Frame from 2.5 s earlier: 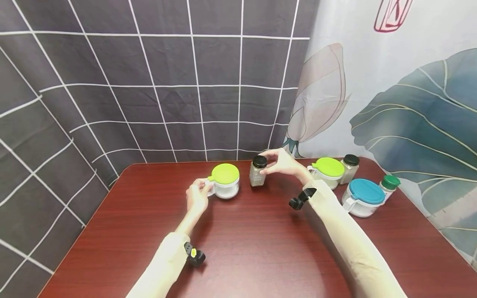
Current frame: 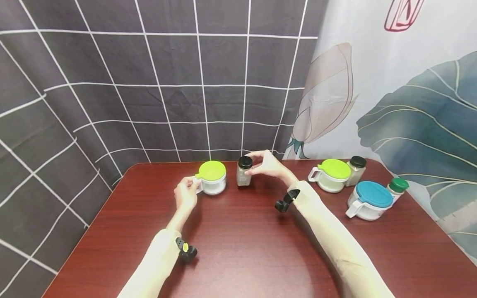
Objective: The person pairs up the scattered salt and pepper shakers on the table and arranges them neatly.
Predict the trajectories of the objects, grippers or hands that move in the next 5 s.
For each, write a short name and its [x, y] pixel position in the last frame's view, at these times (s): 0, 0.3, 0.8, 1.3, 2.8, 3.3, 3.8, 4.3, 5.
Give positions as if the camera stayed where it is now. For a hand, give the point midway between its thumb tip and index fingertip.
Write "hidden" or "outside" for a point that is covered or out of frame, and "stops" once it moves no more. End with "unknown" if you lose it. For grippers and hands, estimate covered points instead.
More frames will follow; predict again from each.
glass shaker with black cap: [244, 171] [241, 171] [238, 171] [235, 171] [229, 169] stops
right hand: [248, 166] [245, 165] [241, 166] [238, 166] [231, 163] [231, 164] stops

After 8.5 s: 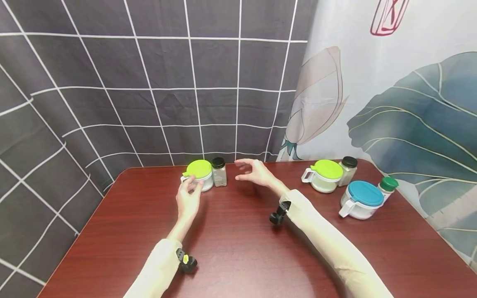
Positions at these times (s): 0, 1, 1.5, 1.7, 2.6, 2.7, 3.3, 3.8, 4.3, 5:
left hand: [200, 180] [218, 182] [228, 182] [230, 183] [241, 183] [243, 184] [253, 183] [261, 183] [267, 182] [275, 178]
right hand: [238, 171] [244, 172] [250, 172] [253, 172] [264, 173] [265, 173] [276, 172] [285, 170] [293, 169] [306, 165]

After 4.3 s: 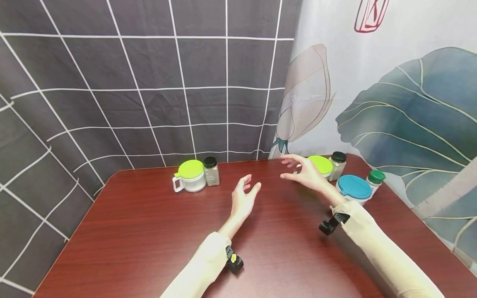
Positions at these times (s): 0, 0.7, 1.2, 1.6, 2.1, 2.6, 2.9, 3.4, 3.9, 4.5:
left hand: [259, 180] [266, 175] [271, 172] [273, 171] [278, 170] [285, 170] [289, 168] [294, 168] [299, 169] [300, 167]
right hand: [284, 166] [296, 161] [306, 159] [312, 158] [320, 155] [326, 153] [330, 152] [337, 151] [342, 151] [344, 150]

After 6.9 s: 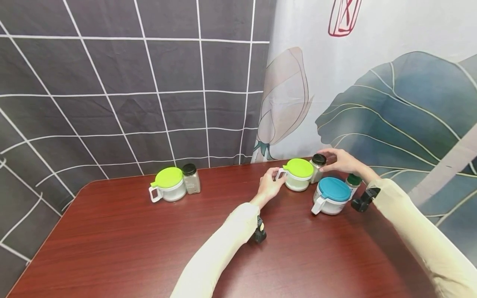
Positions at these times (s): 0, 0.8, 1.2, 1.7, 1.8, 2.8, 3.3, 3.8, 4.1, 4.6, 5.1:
white seasoning pot with lime green lid: [298, 175] [297, 175] [293, 176] [293, 175] [293, 175] [292, 176] [291, 176] [291, 176] [290, 177] stops
right hand: [323, 162] [322, 166] [322, 166] [320, 169] stops

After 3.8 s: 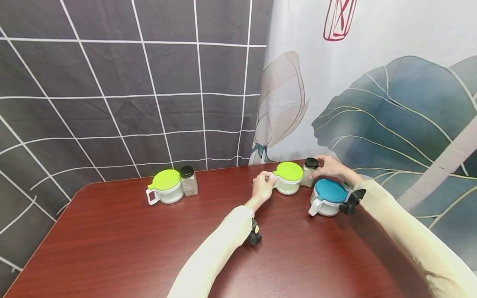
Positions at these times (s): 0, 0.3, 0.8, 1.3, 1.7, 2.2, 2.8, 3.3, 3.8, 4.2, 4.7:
white seasoning pot with lime green lid: [288, 178] [287, 178] [286, 179] [284, 177] [281, 177] [277, 177] [273, 178] [268, 177] [261, 178] [257, 178] [256, 178]
glass shaker with black cap: [309, 172] [308, 173] [308, 173] [308, 172] [307, 171] [304, 173] [301, 173] [297, 173] [291, 173] [288, 172] [284, 173]
left hand: [279, 177] [278, 177] [277, 177] [275, 176] [272, 175] [267, 176] [263, 176] [258, 177] [251, 177] [247, 178] [245, 178]
right hand: [315, 171] [314, 171] [314, 171] [315, 170] [314, 170] [312, 171] [308, 172] [303, 171] [297, 171] [294, 171] [289, 171]

